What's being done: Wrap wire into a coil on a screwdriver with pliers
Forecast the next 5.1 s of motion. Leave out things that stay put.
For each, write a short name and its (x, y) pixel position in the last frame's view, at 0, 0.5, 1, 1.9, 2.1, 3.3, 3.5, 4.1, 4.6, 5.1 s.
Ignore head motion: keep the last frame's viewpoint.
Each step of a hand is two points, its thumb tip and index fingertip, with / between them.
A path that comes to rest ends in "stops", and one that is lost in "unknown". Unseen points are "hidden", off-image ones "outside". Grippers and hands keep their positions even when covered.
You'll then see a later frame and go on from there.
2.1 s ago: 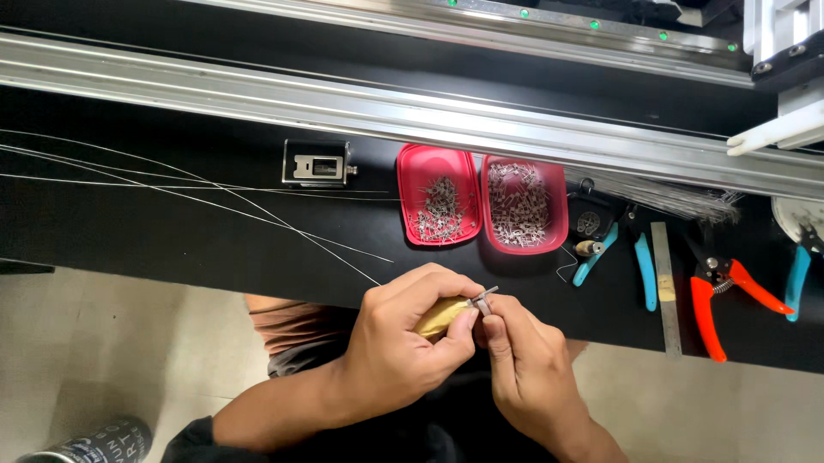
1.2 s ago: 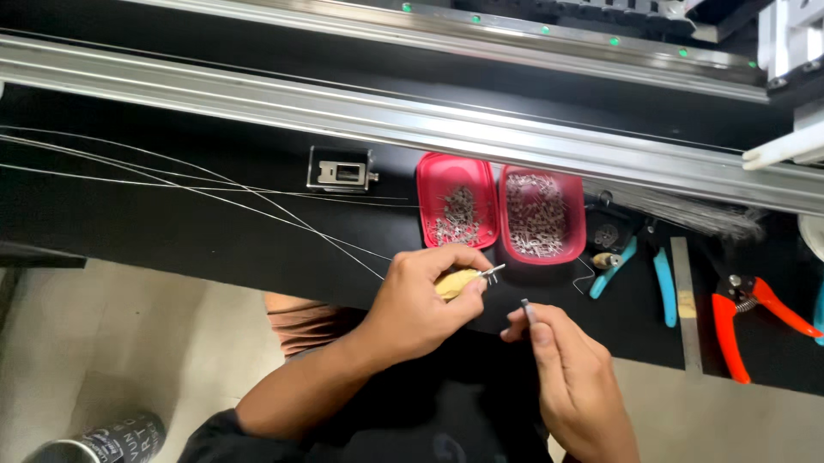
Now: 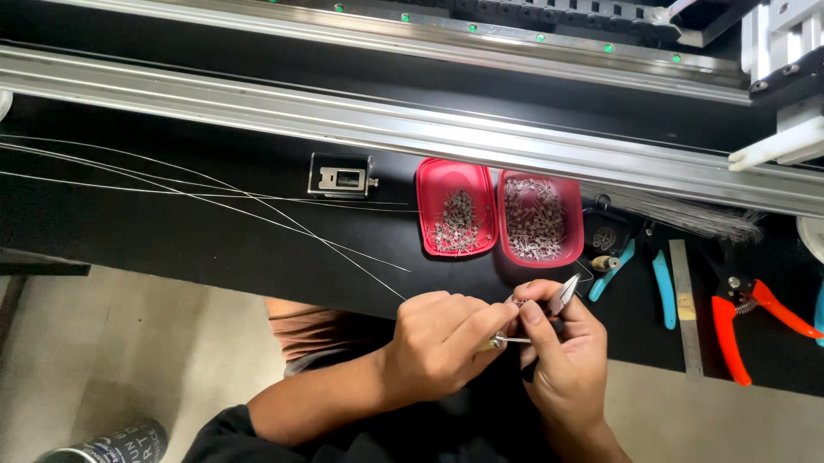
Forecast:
yellow-handled screwdriver: (496, 341) (400, 222) (366, 310) (465, 327) (468, 322) (461, 312) (462, 311) (471, 317) (473, 298) (432, 227)
flat-nose pliers with dark handles: (561, 298) (590, 300) (589, 293) (561, 319) (562, 299) (501, 314) (498, 311) (506, 316) (535, 310) (542, 316)
small wire coil: (518, 304) (545, 304) (541, 295) (516, 318) (511, 312) (494, 299) (490, 299) (499, 309) (504, 292) hidden
left hand: (504, 331)/(513, 309) (395, 226)/(401, 217) (388, 311)/(394, 290) (491, 332)/(511, 316) (492, 325)/(508, 307) (480, 305)/(491, 291) (479, 305)/(487, 293) (487, 316)/(498, 300) (488, 298)/(500, 281) (428, 233)/(428, 226)
right hand: (529, 305)/(522, 297) (554, 302)/(551, 299) (550, 294)/(547, 292) (526, 317)/(522, 318) (514, 327)/(536, 281) (508, 327)/(491, 309) (504, 328)/(490, 313) (512, 330)/(498, 325) (544, 321)/(517, 324) (552, 327)/(520, 326)

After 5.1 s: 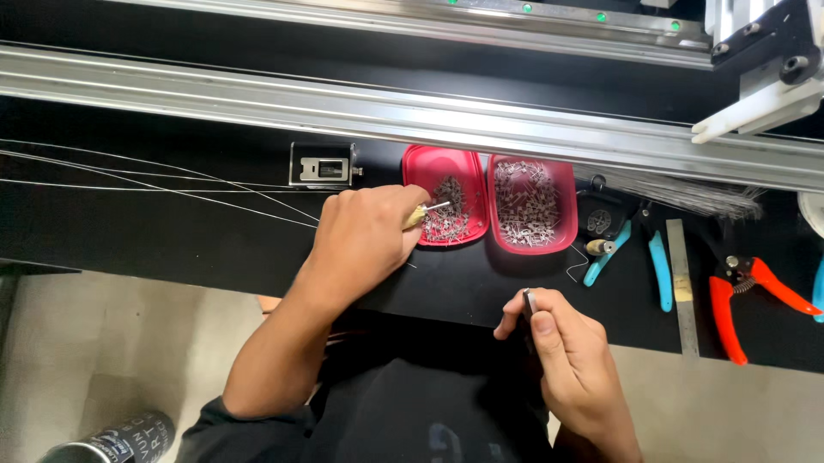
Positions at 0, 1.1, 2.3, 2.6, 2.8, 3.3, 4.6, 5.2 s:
yellow-handled screwdriver: (416, 216) (406, 218) (454, 333) (448, 339) (451, 338) (446, 324) (452, 324) (453, 319)
flat-nose pliers with dark handles: (530, 305) (532, 306) (554, 303) (518, 336) (510, 336) (502, 328) (497, 321) (497, 321)
small wire coil: hidden hidden (507, 317) (501, 323) (498, 321) (486, 306) stops
left hand: (412, 222)/(412, 215) (437, 221)/(435, 221) (484, 335)/(503, 310) (477, 337)/(497, 314) (480, 336)/(494, 312) (465, 319)/(476, 298) (468, 325)/(480, 304) (478, 318)/(487, 299)
right hand: (541, 316)/(509, 316) (503, 311)/(497, 311) (520, 338)/(535, 272) (524, 352)/(500, 323) (517, 350)/(496, 329) (507, 341)/(485, 321) (503, 333)/(486, 334) (506, 332)/(491, 332)

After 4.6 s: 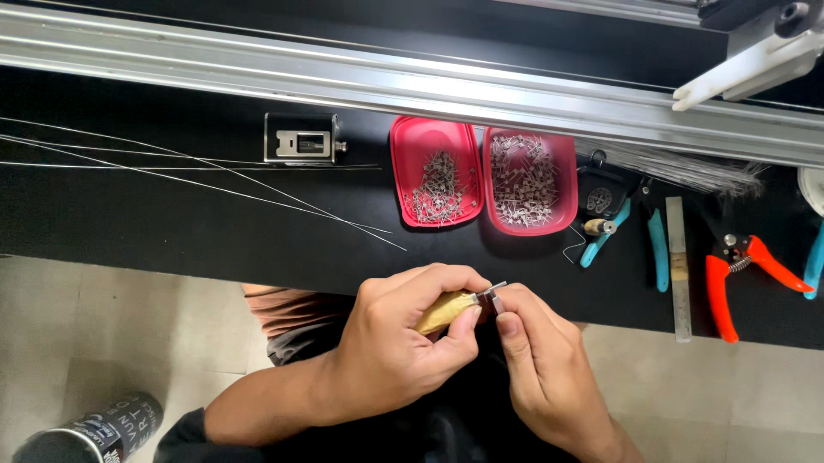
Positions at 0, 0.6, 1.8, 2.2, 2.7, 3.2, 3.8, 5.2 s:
yellow-handled screwdriver: (451, 309) (452, 303) hidden (426, 175) (408, 169) (454, 282) (460, 313) (504, 277)
flat-nose pliers with dark handles: (497, 305) (497, 305) (510, 313) (501, 315) (504, 309) (560, 277) (571, 289) (507, 293)
left hand: (468, 311)/(481, 289) (478, 303)/(488, 283) (473, 215)/(507, 166) (424, 183)/(408, 187) (432, 167)/(421, 176) (499, 289)/(497, 290) (490, 312)/(512, 291) (484, 297)/(499, 273)
right hand: (503, 318)/(485, 318) (506, 317)/(490, 316) (516, 323)/(494, 331) (509, 327)/(485, 330) (506, 323)/(487, 322) (519, 294)/(512, 286) (524, 293)/(523, 289) (515, 306)/(493, 302)

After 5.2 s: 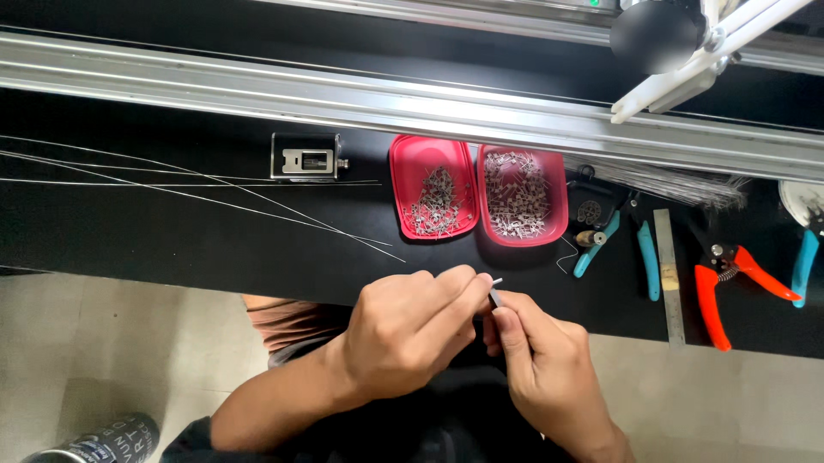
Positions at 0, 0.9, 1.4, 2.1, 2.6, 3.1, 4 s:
yellow-handled screwdriver: (489, 284) (444, 307) (451, 309) (447, 308) (486, 230) (422, 169) (467, 329)
flat-nose pliers with dark handles: (496, 301) (483, 303) (490, 302) (491, 300) (511, 322) (504, 327) (587, 307)
left hand: (471, 303)/(484, 280) (462, 299)/(470, 284) (473, 307)/(481, 290) (469, 307)/(478, 294) (491, 236)/(515, 200) (424, 179)/(408, 189) (497, 328)/(522, 300)
right hand: (503, 313)/(483, 310) (491, 319)/(472, 305) (500, 315)/(485, 322) (501, 313)/(480, 325) (527, 329)/(494, 338) (512, 338)/(487, 345) (543, 307)/(536, 299)

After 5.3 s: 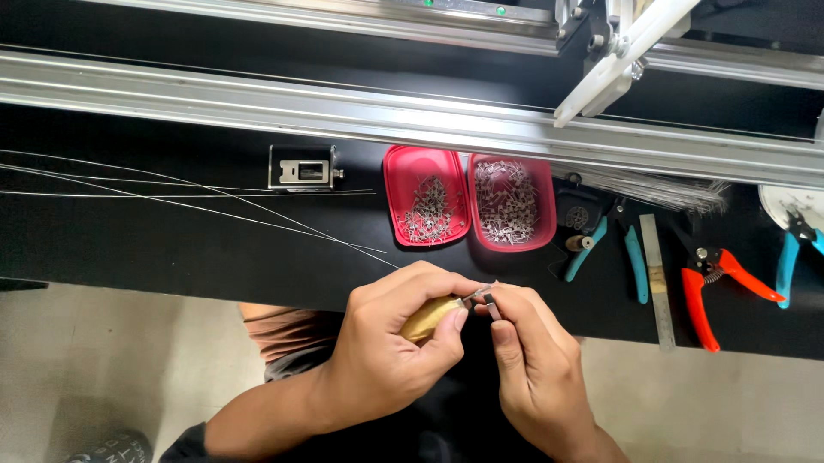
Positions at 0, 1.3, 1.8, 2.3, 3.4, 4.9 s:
yellow-handled screwdriver: (434, 318) (436, 319) (439, 316) (444, 311) (435, 169) (447, 303)
flat-nose pliers with dark handles: (493, 310) (475, 312) (478, 308) (487, 309) (516, 309) (558, 287)
left hand: (461, 307)/(477, 290) (457, 311)/(468, 301) (461, 312)/(471, 295) (465, 316)/(480, 306) (429, 184)/(409, 188) (487, 299)/(487, 283)
right hand: (500, 324)/(480, 295) (483, 327)/(466, 316) (488, 322)/(471, 325) (497, 317)/(485, 344) (503, 338)/(484, 297) (510, 293)/(507, 287)

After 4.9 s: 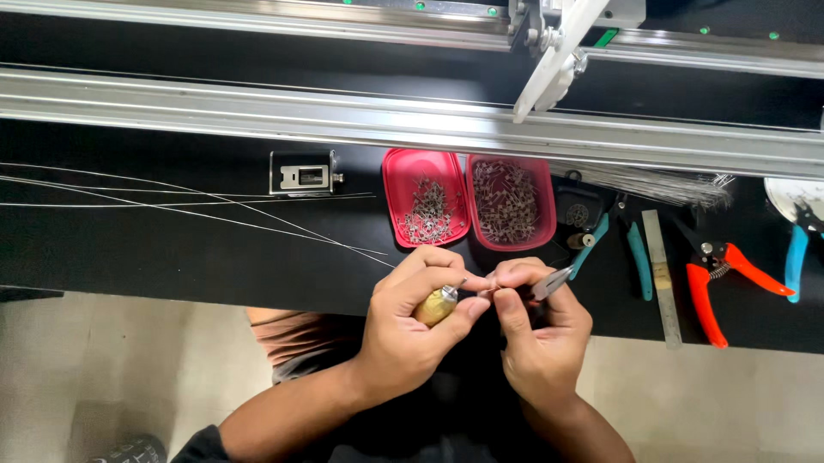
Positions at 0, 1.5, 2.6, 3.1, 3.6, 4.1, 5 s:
yellow-handled screwdriver: (438, 304) (434, 312) (444, 317) (447, 319) (443, 297) (412, 181) (413, 181)
flat-nose pliers with dark handles: (548, 286) (484, 304) (485, 311) (488, 314) (511, 305) (501, 309) (491, 316)
small wire coil: (489, 291) (472, 294) (474, 300) (480, 306) (477, 289) hidden hidden
left hand: (477, 299)/(477, 283) (456, 307)/(468, 291) (465, 311)/(473, 293) (467, 318)/(477, 300) (464, 297)/(474, 281) (410, 195)/(398, 202) (420, 184)/(398, 201)
right hand: (501, 292)/(498, 286) (491, 319)/(474, 299) (491, 324)/(472, 314) (497, 326)/(479, 331) (516, 319)/(489, 321) (510, 321)/(483, 328) (494, 327)/(474, 329)

